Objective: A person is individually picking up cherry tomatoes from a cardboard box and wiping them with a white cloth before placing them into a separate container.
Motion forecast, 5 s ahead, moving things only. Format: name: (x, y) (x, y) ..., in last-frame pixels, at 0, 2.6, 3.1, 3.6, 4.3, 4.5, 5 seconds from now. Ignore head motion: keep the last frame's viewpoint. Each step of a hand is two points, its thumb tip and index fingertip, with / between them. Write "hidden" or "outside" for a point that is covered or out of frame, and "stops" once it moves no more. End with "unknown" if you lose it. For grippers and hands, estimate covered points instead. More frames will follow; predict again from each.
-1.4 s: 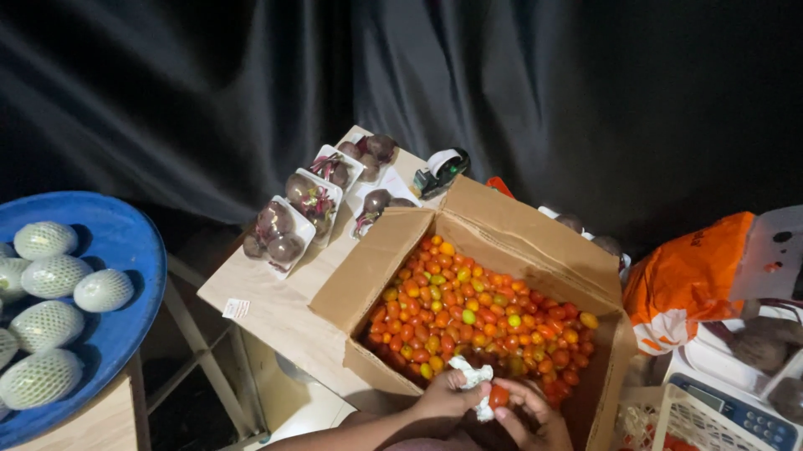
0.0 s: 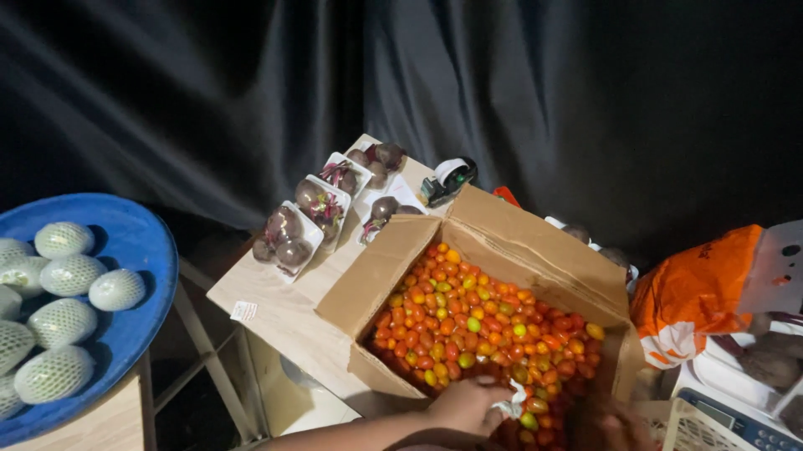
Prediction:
crumpled white tissue: (511, 401) (691, 404) (639, 443) hidden hidden hidden hidden
beige cloth: hidden hidden hidden (413, 331) outside outside outside

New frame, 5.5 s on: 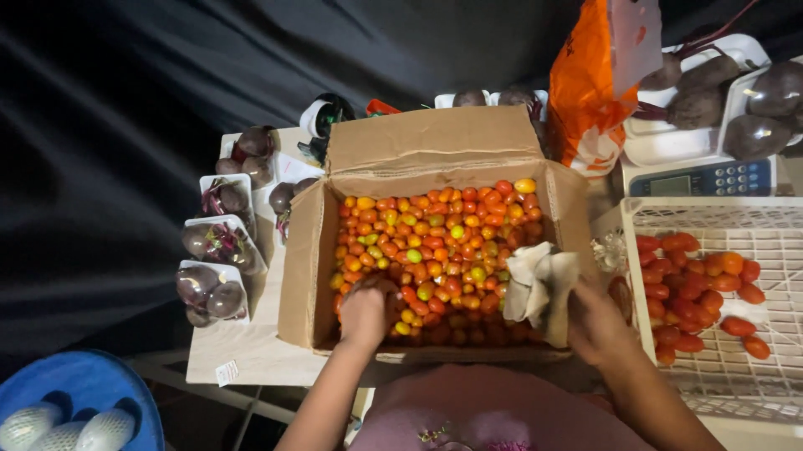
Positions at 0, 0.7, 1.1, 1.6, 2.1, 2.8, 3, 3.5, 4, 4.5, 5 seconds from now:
beige cloth: (542, 288) (499, 318) (483, 306) (478, 312) (468, 309) (458, 308) (461, 309) (454, 311) (458, 310) stops
red cherry tomato: hidden (481, 299) (487, 281) (477, 285) (468, 289) (457, 294) (459, 299) (459, 295) (459, 292) (470, 286) (457, 293)
left hand: (395, 299)/(393, 294) (483, 317)/(471, 293) (475, 314)/(450, 281) (454, 298)/(455, 299) (459, 299)/(467, 287) (463, 312)/(459, 280) (469, 314)/(461, 288) (451, 304)/(460, 296) (441, 300)/(443, 279) (449, 299)/(444, 291) (457, 306)/(448, 296)
right hand: (563, 274)/(542, 264) (501, 302)/(475, 288) (501, 281)/(473, 280) (488, 288)/(478, 281) (483, 275)/(479, 282) (463, 299)/(476, 298) (469, 287)/(477, 297) (465, 310)/(444, 288) (474, 294)/(491, 297) (486, 283)/(480, 274) (467, 296)/(470, 291)

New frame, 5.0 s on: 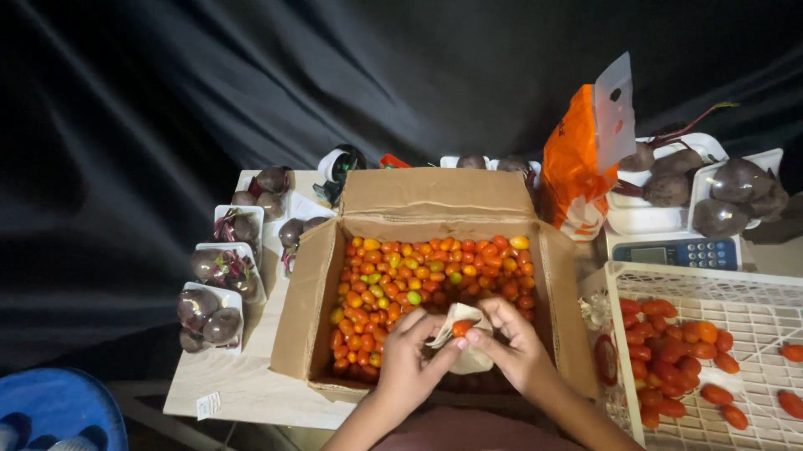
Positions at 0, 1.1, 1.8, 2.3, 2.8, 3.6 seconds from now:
left hand: (462, 340)/(453, 330) (446, 331)/(448, 329) (457, 342)/(462, 323) (454, 338)/(440, 321) (466, 346)/(453, 322) (447, 353)/(459, 332)
right hand: (471, 332)/(473, 328) (486, 318)/(479, 314) (477, 326)/(471, 323) (476, 328)/(480, 332) (492, 325)/(482, 323) (480, 328)/(478, 327)

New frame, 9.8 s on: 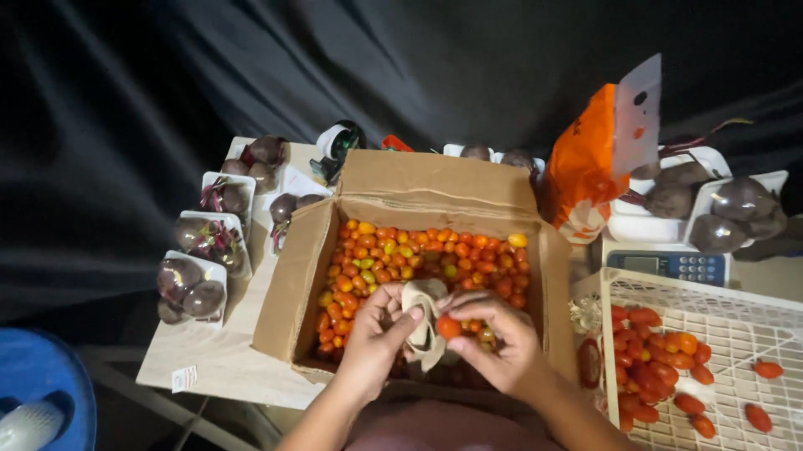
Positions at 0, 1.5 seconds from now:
red cherry tomato: (448, 327) (466, 313)
left hand: (418, 308)/(416, 303) (399, 306)/(410, 288)
right hand: (449, 339)/(450, 319) (471, 328)/(478, 304)

